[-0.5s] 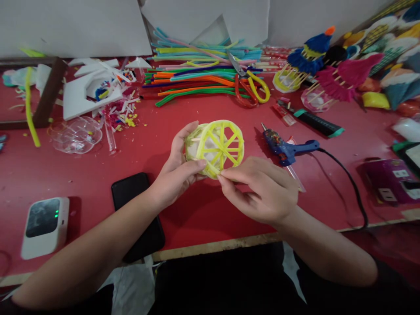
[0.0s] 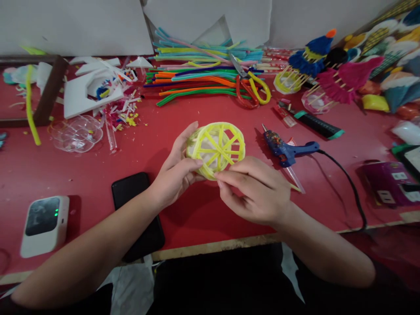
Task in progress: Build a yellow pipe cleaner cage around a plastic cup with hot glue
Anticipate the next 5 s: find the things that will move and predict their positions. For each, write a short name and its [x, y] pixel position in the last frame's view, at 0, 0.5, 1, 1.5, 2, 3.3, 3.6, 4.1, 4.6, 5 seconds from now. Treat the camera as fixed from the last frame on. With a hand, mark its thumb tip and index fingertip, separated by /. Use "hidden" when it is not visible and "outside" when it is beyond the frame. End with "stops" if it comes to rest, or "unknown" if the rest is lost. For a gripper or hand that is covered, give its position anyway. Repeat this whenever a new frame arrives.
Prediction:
yellow pipe cleaner cage on plastic cup: [217, 150] [218, 150] [218, 148] [218, 148] [216, 144] [217, 140] [217, 140] [216, 143] [215, 145] [217, 149]
pale yellow pipe cleaner: [292, 186] [242, 179] [216, 171] [294, 187] [291, 185] [282, 181] [282, 181] [287, 183] [220, 169] [234, 170]
left hand: [207, 162]/[197, 124] [207, 157]/[197, 131] [207, 156]/[197, 132] [215, 164]/[198, 133] [216, 164]/[190, 134] [211, 165]/[197, 128] [214, 166]/[199, 125] [212, 165]/[197, 126] [213, 165]/[198, 128] [214, 171]/[200, 129]
right hand: [224, 179]/[216, 181] [234, 171]/[229, 173] [227, 176]/[220, 180] [226, 176]/[217, 180] [224, 175]/[217, 177] [222, 171]/[213, 174] [223, 170]/[215, 174] [223, 170]/[216, 174] [230, 169]/[223, 170] [227, 171]/[223, 169]

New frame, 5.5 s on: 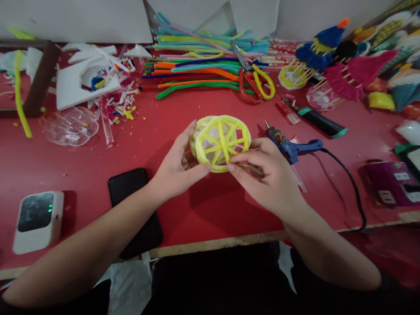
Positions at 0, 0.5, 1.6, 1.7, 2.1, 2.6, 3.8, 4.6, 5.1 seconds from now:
pale yellow pipe cleaner: [247, 169] [248, 167] [289, 178] [290, 178] [288, 178] [288, 180] [250, 181] [247, 179] [217, 165]
left hand: [216, 166]/[203, 123] [208, 150]/[202, 124] [207, 150]/[198, 131] [208, 151]/[200, 131] [214, 156]/[208, 131] [212, 150]/[204, 130] [224, 178]/[214, 129] [224, 174]/[213, 127] [218, 177]/[212, 131]
right hand: [231, 164]/[227, 164] [233, 164]/[230, 165] [229, 167]/[217, 168] [231, 166]/[217, 167] [233, 165]/[219, 170] [228, 169]/[219, 168] [226, 168]/[225, 172] [223, 168]/[223, 172] [226, 166]/[234, 164]

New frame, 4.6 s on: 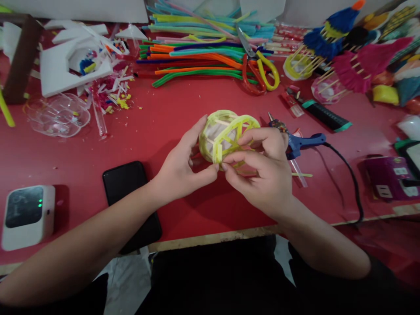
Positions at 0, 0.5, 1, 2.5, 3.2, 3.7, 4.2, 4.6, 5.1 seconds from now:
yellow pipe cleaner cage on plastic cup: [227, 137] [226, 139] [216, 117] [228, 165] [229, 165] [229, 166] [228, 165] [230, 167] [235, 168]
pale yellow pipe cleaner: [249, 173] [218, 158] [238, 151] [209, 201] [212, 201] [210, 202] [211, 202] [212, 203] [226, 204]
left hand: [226, 168]/[214, 118] [218, 171]/[213, 122] [200, 133]/[191, 116] [224, 160]/[219, 152] [225, 166]/[224, 160] [225, 164]/[225, 160] [224, 162]/[225, 156] [226, 166]/[227, 160] [229, 166]/[228, 164]
right hand: [224, 162]/[224, 166] [228, 159]/[236, 158] [248, 152]/[260, 121] [237, 152]/[225, 149] [240, 153]/[237, 159] [240, 153]/[239, 155] [242, 151]/[228, 145] [238, 152]/[240, 144] [240, 146]/[238, 140]

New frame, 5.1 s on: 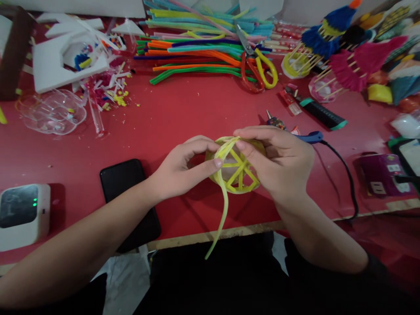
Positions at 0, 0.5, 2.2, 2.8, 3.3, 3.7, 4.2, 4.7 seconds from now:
yellow pipe cleaner cage on plastic cup: [234, 165] [221, 138] [220, 137] [220, 137] [219, 138] [214, 142] stops
pale yellow pipe cleaner: [225, 201] [238, 186] [249, 201] [252, 202] [224, 161] [218, 163] [218, 157] [244, 129]
left hand: [228, 163]/[226, 161] [206, 143]/[205, 140] unknown
right hand: [238, 143]/[236, 137] [227, 154]/[224, 144] [217, 162]/[215, 152] [219, 161]/[216, 152] [229, 158]/[217, 158] [234, 157]/[218, 165] [237, 147]/[221, 157] [229, 139]/[224, 151]

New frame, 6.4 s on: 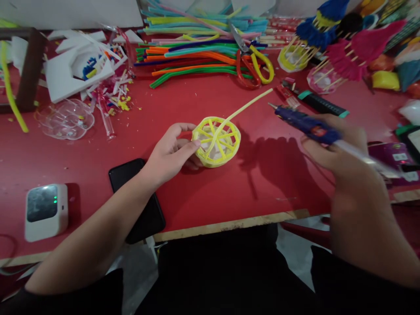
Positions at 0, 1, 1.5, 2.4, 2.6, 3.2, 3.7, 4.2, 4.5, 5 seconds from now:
pale yellow pipe cleaner: [234, 114] [232, 119] [234, 119] [233, 122] stops
blue hot glue gun: [288, 133] [265, 154] [266, 155] [270, 157] [271, 158] [277, 159] [283, 157] [292, 155] [294, 156] [301, 156]
left hand: [203, 144]/[197, 133] [203, 145]/[198, 132] [205, 145]/[199, 130] [208, 145]/[200, 128] [208, 143]/[200, 127] [208, 141]/[200, 124] stops

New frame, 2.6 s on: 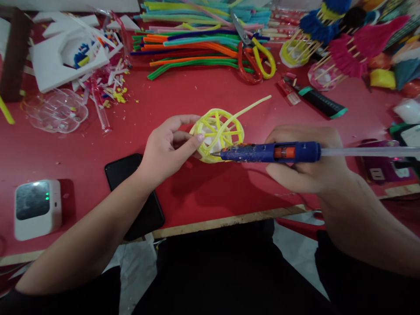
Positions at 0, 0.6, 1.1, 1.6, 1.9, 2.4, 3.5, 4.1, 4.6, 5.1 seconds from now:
pale yellow pipe cleaner: [234, 116] [234, 117] [234, 117] [234, 117] [234, 117] [235, 117] [236, 116] [237, 115] [236, 115] [218, 138]
blue hot glue gun: [272, 153] [278, 155] [284, 153] [293, 151] [295, 152] [302, 152] [307, 143] [293, 137] [291, 153] [291, 153]
left hand: [209, 137]/[200, 121] [209, 135]/[201, 119] [209, 134]/[199, 118] [206, 133]/[199, 118] [206, 134]/[200, 117] [202, 137]/[200, 117] [205, 136]/[200, 116] [203, 138]/[198, 124] [200, 137]/[199, 127] [190, 136]/[194, 132]
right hand: [272, 160]/[290, 165] [274, 162]/[294, 167] [281, 162]/[304, 166] [287, 159]/[312, 165] [292, 160]/[316, 165] [297, 159]/[310, 165] [299, 151]/[316, 158] [302, 148]/[288, 134] [249, 118]/[238, 120] [223, 125]/[219, 135]

